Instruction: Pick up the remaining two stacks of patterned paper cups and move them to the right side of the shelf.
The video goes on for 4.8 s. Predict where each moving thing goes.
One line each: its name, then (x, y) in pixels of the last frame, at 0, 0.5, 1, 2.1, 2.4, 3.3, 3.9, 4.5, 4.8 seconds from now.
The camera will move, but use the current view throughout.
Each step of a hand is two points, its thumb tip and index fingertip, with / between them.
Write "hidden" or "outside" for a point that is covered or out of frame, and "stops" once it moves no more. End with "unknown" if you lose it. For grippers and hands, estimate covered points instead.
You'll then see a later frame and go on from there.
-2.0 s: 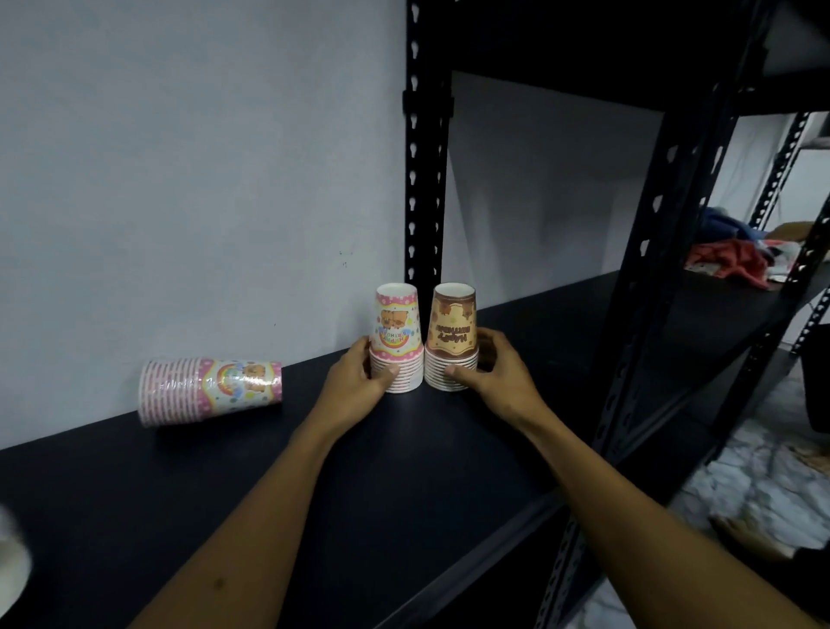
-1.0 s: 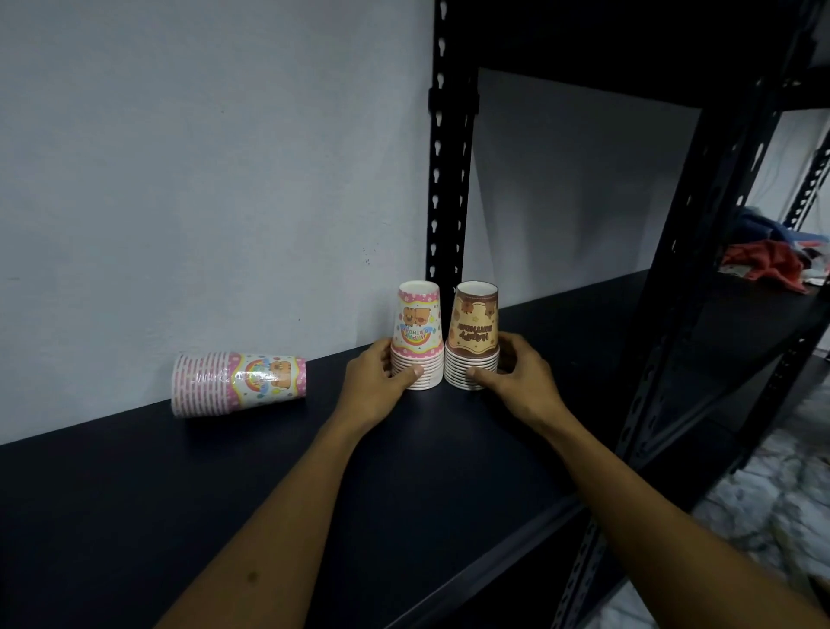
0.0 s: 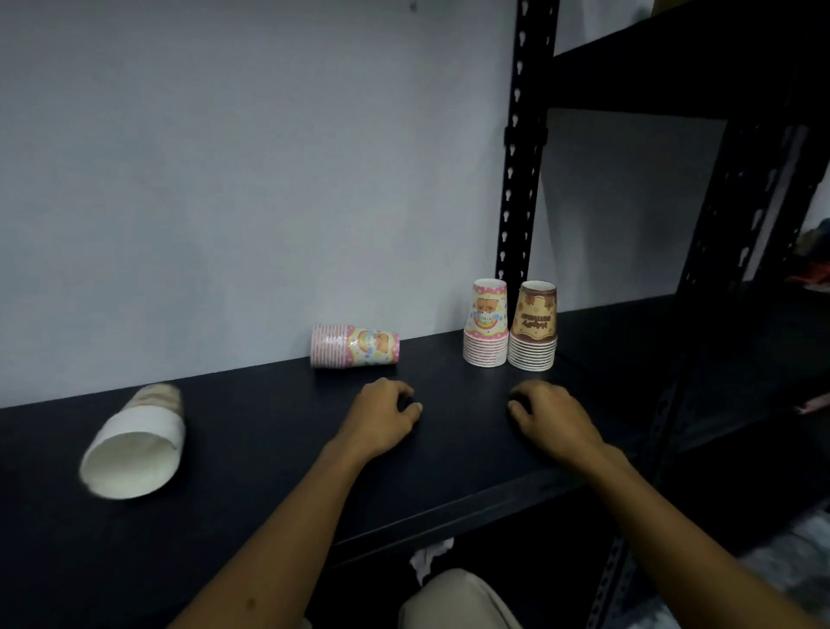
pink patterned cup stack: (354, 348) (354, 348) (354, 348) (354, 348) (354, 348) (351, 337) (311, 331) stops
brown birthday cup stack: (136, 441) (136, 441) (136, 441) (304, 374) (393, 357) (420, 340) (378, 328) (372, 329) (371, 330)
left hand: (420, 403)/(411, 389) (266, 501)/(264, 470) (99, 544)/(79, 523) (214, 460)/(209, 453) (289, 423)/(282, 413) (347, 357)/(336, 321) (340, 348)/(296, 338) (322, 362)/(292, 327) (323, 365)/(294, 330)
right hand: (511, 402)/(512, 401) (352, 435)/(358, 437) (213, 427)/(228, 430) (302, 408)/(316, 361) (392, 393)/(403, 347) (419, 368)/(428, 329) (372, 352)/(388, 318) (366, 360)/(384, 323) (368, 361)/(384, 322)

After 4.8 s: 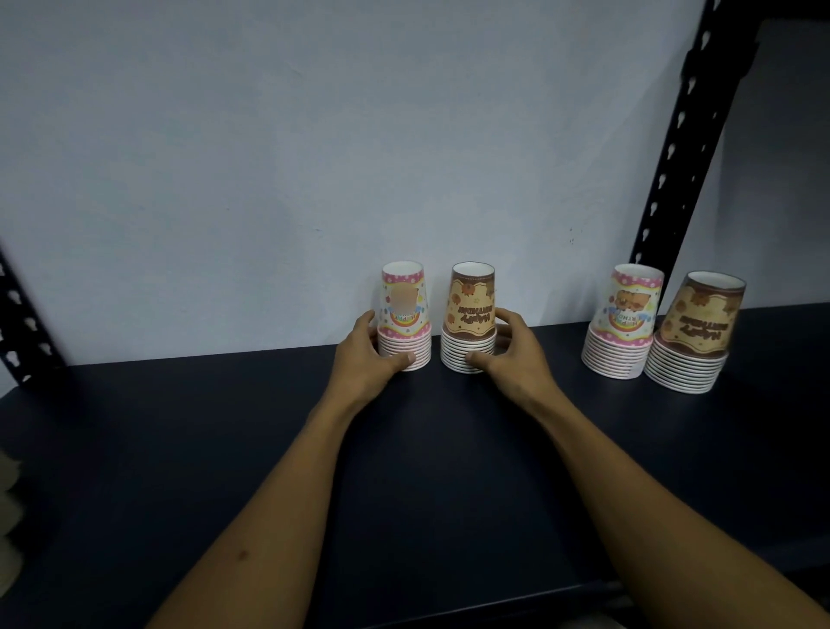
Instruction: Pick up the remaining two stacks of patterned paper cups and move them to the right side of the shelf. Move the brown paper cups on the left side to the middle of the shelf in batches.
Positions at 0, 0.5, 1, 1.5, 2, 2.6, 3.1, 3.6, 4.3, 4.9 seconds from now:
pink patterned cup stack: (405, 315) (407, 317) (426, 331) (510, 344) (631, 355) (644, 354) (641, 354) (636, 354) (629, 355) (629, 355)
brown birthday cup stack: (469, 318) (465, 317) (487, 331) (567, 347) (700, 365) (716, 368) (715, 368) (715, 368) (706, 371) (706, 371)
left hand: (414, 355)/(382, 310) (415, 357)/(394, 321) (431, 375)/(409, 332) (505, 393)/(483, 342) (613, 407)/(587, 349) (632, 408)/(607, 351) (632, 406)/(606, 353) (623, 413)/(575, 346) (538, 456)/(511, 410) (232, 555)/(225, 518)
right hand: (466, 356)/(487, 310) (462, 353)/(483, 312) (482, 370)/(503, 324) (562, 392)/(588, 344) (691, 412)/(729, 360) (709, 417)/(748, 367) (707, 417)/(746, 369) (702, 428)/(738, 385) (611, 486)/(612, 457) (277, 524)/(294, 480)

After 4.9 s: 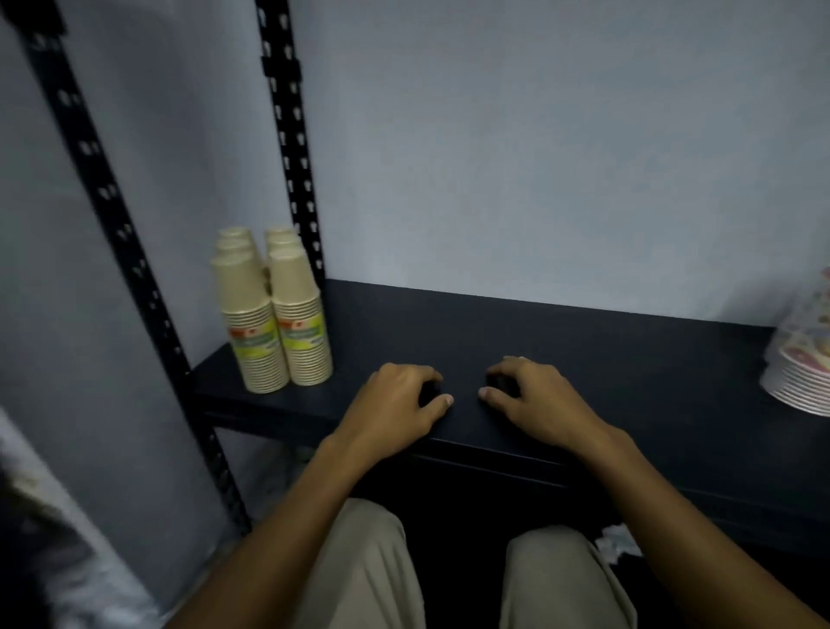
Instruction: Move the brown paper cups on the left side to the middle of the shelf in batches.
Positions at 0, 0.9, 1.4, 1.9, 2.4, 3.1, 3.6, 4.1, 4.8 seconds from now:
tan paper cup stack: (250, 323) (253, 325) (302, 321) (426, 303) (512, 296) (523, 276) stops
tan paper cup stack: (300, 318) (297, 317) (347, 315) (468, 304) (562, 302) (562, 279) stops
left hand: (453, 394)/(443, 377) (276, 364)/(238, 332) (312, 358)/(288, 327) (432, 339)/(413, 309) (512, 330)/(500, 298) (521, 306)/(515, 287) (521, 304)/(513, 286) (520, 312)/(512, 290) (517, 319)/(492, 283)
right hand: (479, 387)/(486, 370) (281, 357)/(306, 314) (338, 349)/(354, 313) (458, 335)/(471, 306) (550, 332)/(564, 305) (551, 306)/(564, 286) (548, 313)/(564, 286) (548, 316)/(562, 287) (542, 322)/(564, 290)

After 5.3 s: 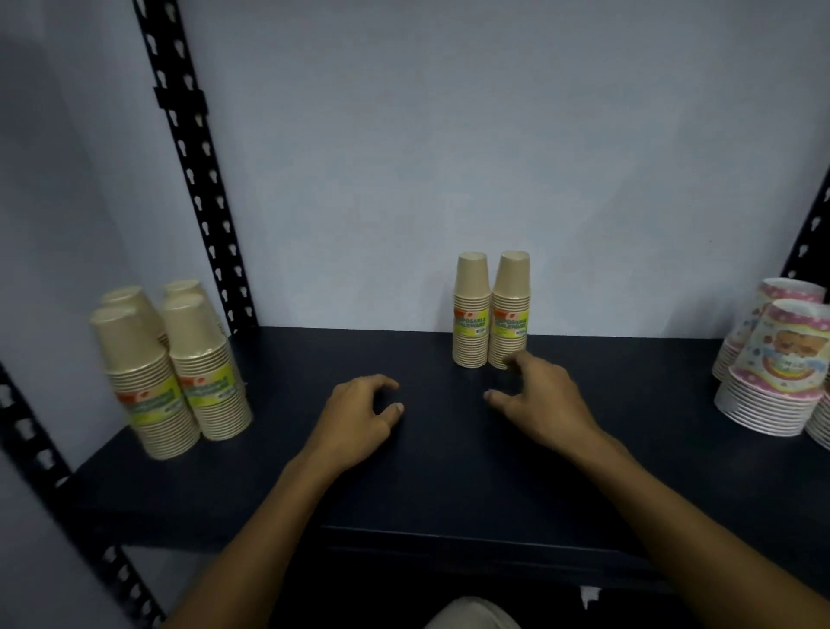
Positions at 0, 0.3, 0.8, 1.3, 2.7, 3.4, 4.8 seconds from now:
tan paper cup stack: (144, 383) (144, 383) (144, 383) (158, 382) (481, 334) (474, 330) (470, 330)
tan paper cup stack: (207, 367) (207, 367) (207, 367) (215, 369) (530, 336) (518, 330) (514, 330)
left hand: (402, 400)/(398, 376) (302, 442)/(301, 420) (139, 446)/(111, 416) (181, 419)/(147, 387) (490, 374)/(473, 335) (480, 368)/(464, 329) (479, 381)/(453, 341)
right hand: (482, 394)/(504, 358) (370, 419)/(384, 384) (224, 418)/(247, 365) (221, 409)/(230, 370) (524, 368)/(532, 341) (514, 371)/(523, 337) (512, 389)/(520, 354)

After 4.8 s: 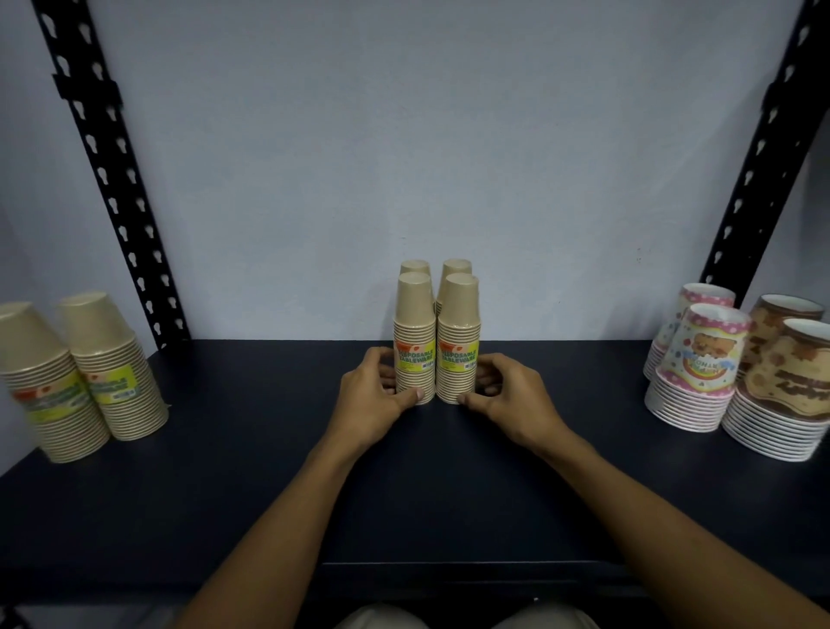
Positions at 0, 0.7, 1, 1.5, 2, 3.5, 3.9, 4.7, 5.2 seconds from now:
tan paper cup stack: (415, 338) (414, 280) stops
tan paper cup stack: (458, 338) (460, 281) stops
tan paper cup stack: (49, 383) (49, 383) (49, 383) (49, 383) (46, 381) (405, 373) (424, 367) (417, 364) (415, 364)
tan paper cup stack: (113, 367) (113, 367) (113, 367) (113, 367) (112, 364) (456, 373) (477, 371) (465, 364) (465, 364)
left hand: (424, 391)/(399, 350) (394, 429)/(378, 412) (294, 446)/(289, 433) (80, 463)/(58, 445) (77, 426)/(22, 395) (410, 425)/(394, 378) (428, 418)/(415, 376) (420, 414)/(406, 371) (419, 412)/(404, 372)
right hand: (458, 397)/(466, 361) (441, 447)/(443, 415) (343, 471)/(339, 435) (173, 460)/(177, 420) (109, 420)/(131, 363) (449, 428)/(455, 377) (467, 423)/(476, 373) (460, 413)/(471, 370) (463, 421)/(473, 378)

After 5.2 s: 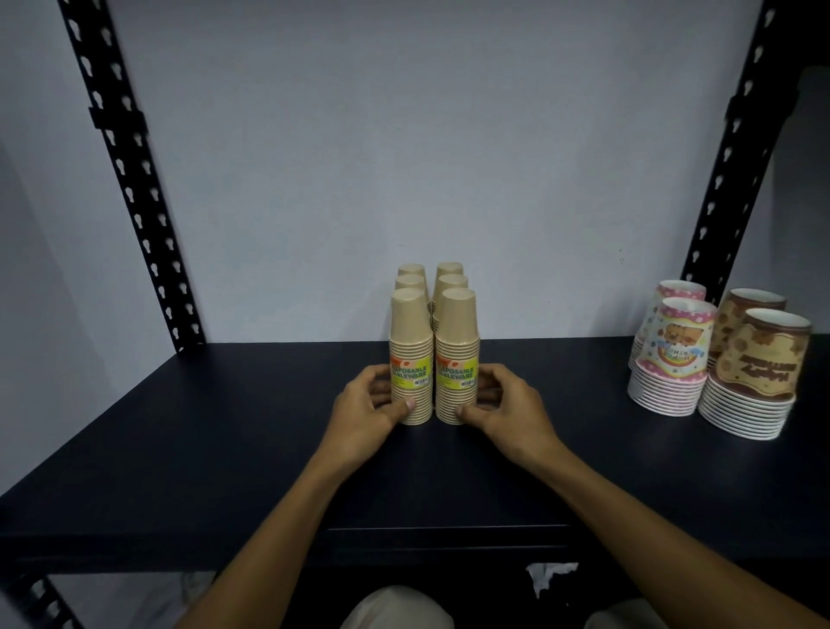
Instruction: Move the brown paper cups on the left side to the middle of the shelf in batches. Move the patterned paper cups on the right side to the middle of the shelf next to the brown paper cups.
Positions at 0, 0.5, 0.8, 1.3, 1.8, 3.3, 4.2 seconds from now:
pink patterned cup stack: (673, 357) (673, 357) (673, 357) (673, 357) (673, 357) (528, 328) (516, 323)
brown birthday cup stack: (757, 374) (757, 374) (757, 374) (757, 374) (757, 374) (581, 333) (567, 326)
left hand: (416, 400)/(402, 365) (407, 415)/(378, 375) (399, 429)/(390, 410) (521, 475)/(515, 458) (636, 437)/(622, 411) (532, 362)/(503, 342) (522, 356)/(495, 336)
right hand: (456, 409)/(465, 370) (461, 414)/(475, 373) (479, 430)/(490, 392) (586, 472)/(575, 455) (756, 457)/(778, 433) (576, 369)/(591, 335) (561, 360)/(577, 327)

